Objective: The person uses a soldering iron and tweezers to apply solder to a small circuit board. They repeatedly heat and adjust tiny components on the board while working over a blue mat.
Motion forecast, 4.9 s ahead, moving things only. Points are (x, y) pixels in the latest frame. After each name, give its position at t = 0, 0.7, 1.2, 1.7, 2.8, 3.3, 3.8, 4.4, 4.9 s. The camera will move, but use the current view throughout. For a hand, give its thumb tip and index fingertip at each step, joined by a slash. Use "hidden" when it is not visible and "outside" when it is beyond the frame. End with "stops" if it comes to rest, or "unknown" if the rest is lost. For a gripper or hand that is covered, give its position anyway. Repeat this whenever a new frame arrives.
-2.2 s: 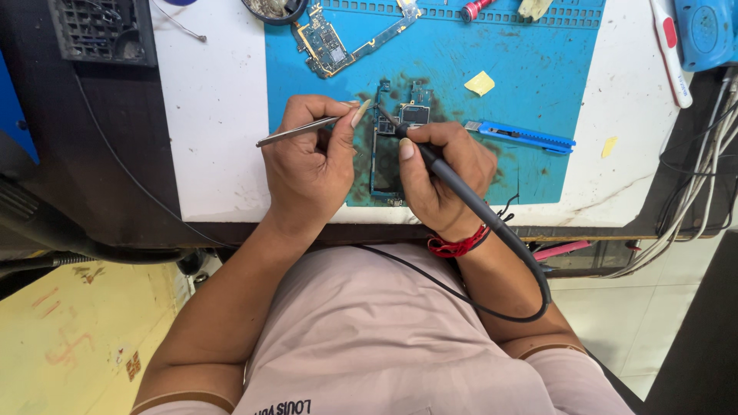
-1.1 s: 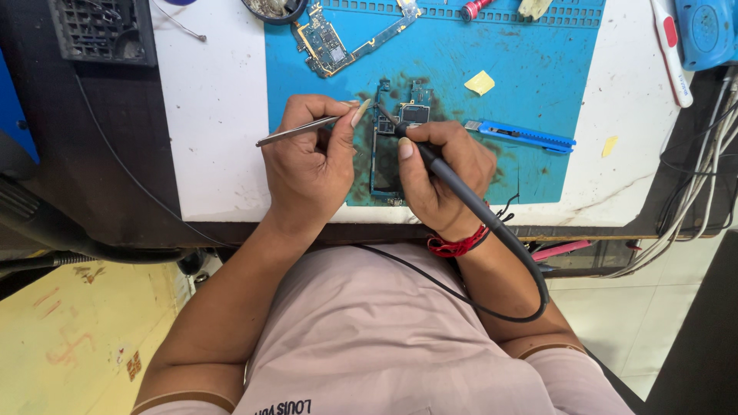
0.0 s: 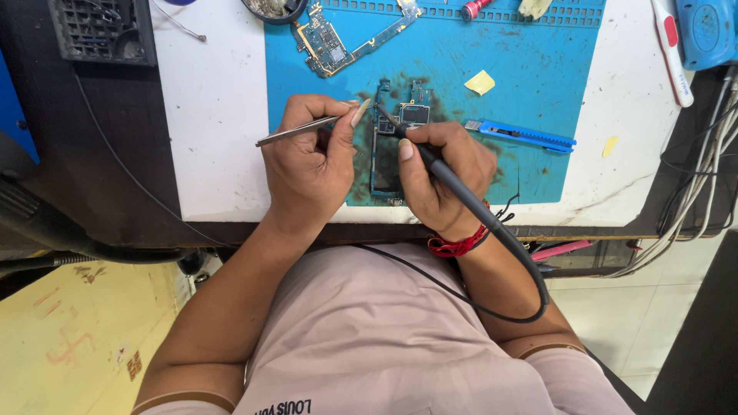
black soldering iron: (446, 176) (447, 174) (447, 174) (447, 172) (449, 169) (451, 175) (419, 166) (432, 200) (434, 202)
metal tweezers: (311, 126) (312, 124) (315, 126) (317, 125) (320, 123) (319, 127) (310, 155) (314, 140) (316, 145)
left hand: (355, 111)/(341, 111) (355, 110)/(342, 111) (357, 111)/(344, 111) (360, 110)/(347, 110) (361, 110)/(348, 110) (361, 116)/(347, 116) (351, 144)/(338, 141) (352, 131)/(344, 126) (355, 134)/(342, 130)
right hand: (409, 140)/(417, 135) (409, 139)/(417, 134) (409, 138)/(417, 136) (410, 138)/(419, 133) (414, 135)/(423, 128) (421, 139)/(432, 127) (400, 143)/(407, 112) (411, 174)/(426, 167) (408, 174)/(425, 172)

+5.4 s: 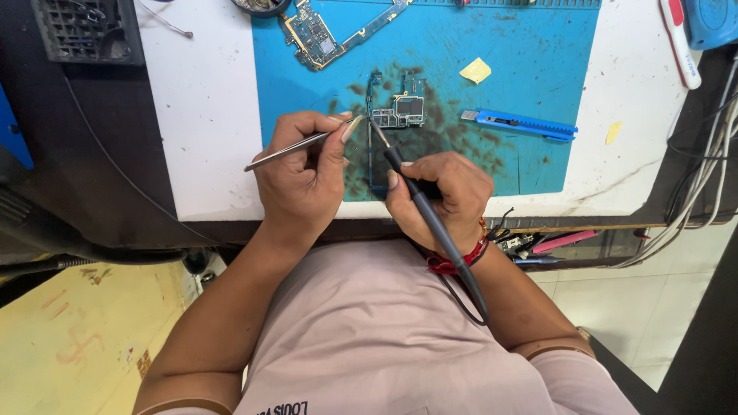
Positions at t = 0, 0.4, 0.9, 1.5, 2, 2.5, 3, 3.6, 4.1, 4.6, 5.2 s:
black soldering iron: (422, 205) (418, 208) (415, 209) (409, 207) (410, 205) (410, 207) (420, 195) (435, 132) (434, 139) stops
metal tweezers: (304, 142) (305, 143) (306, 143) (308, 142) (309, 141) (309, 140) (310, 140) (306, 141) (291, 155) stops
teal circuit board with silver shield frames: (393, 113) (393, 113) (393, 113) (393, 113) (393, 113) (393, 113) (393, 113) (392, 112) (382, 109) (378, 118) (388, 122)
left hand: (344, 129)/(330, 125) (345, 129)/(332, 125) (346, 127)/(333, 126) (346, 126)/(333, 125) (348, 125)/(334, 123) (347, 125)/(334, 123) (347, 124)/(334, 123) (348, 130)/(331, 122) (331, 140)/(308, 133) stops
right hand: (393, 175)/(414, 171) (390, 176)/(409, 174) (388, 177)/(404, 174) (383, 177)/(398, 172) (384, 175)/(399, 170) (384, 176)/(399, 170) (390, 162)/(402, 139) (414, 134)/(422, 83) (389, 139)/(419, 90) (406, 156)/(416, 106) (390, 156)/(422, 105)

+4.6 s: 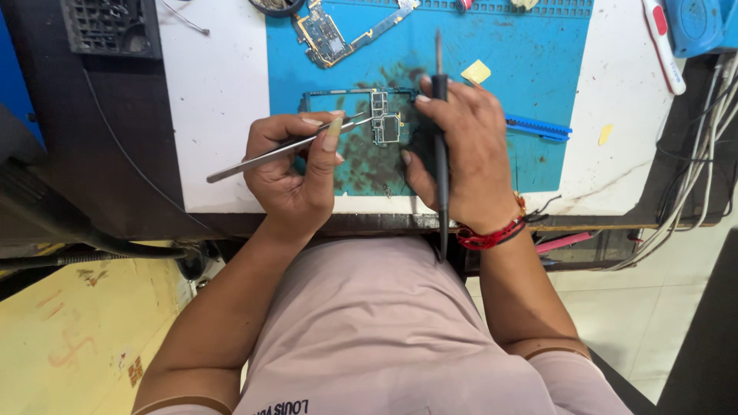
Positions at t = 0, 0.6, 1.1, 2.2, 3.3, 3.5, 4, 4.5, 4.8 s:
black soldering iron: (441, 143) (439, 143) (429, 139) (433, 189) stops
metal tweezers: (291, 146) (294, 146) (291, 142) (308, 140) stops
teal circuit board with silver shield frames: (383, 116) (392, 120) (373, 93) stops
blue utility knife: (519, 124) (519, 124) (521, 123) (519, 107) stops
left hand: (331, 134)/(308, 126) (334, 131)/(312, 125) (334, 128)/(312, 122) (347, 127)/(334, 124) stops
right hand: (410, 155)/(421, 103) (393, 154)/(426, 103) (387, 131)/(427, 90) (401, 159)/(415, 152) (399, 160)/(411, 154) stops

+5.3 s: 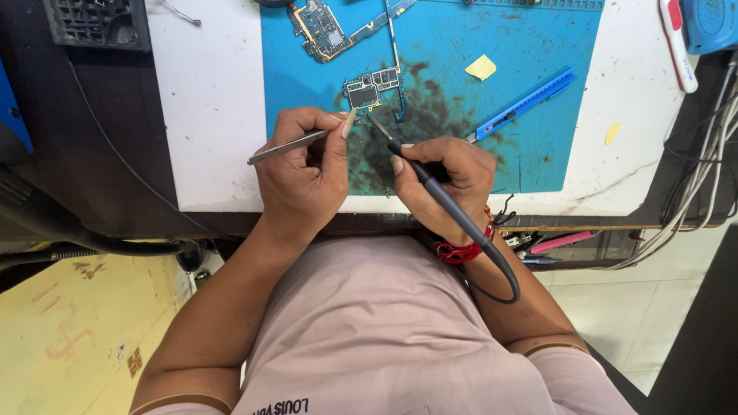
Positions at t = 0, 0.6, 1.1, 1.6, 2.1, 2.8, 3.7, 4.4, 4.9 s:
metal tweezers: (304, 138) (304, 139) (302, 138) (157, 12) (174, 1) (152, 8) (164, 9) (149, 13) (273, 122)
left hand: (344, 124)/(329, 123) (344, 124)/(329, 122) (343, 124)/(328, 120) outside outside outside outside/(244, 28) outside/(247, 27) (322, 110)/(319, 105)
right hand: (399, 159)/(410, 154) (398, 158)/(408, 151) (409, 146)/(422, 136) (405, 148)/(418, 135) (403, 150)/(415, 136) (402, 149)/(417, 136) (404, 150)/(416, 136) (403, 148)/(416, 136) (409, 152)/(423, 145)

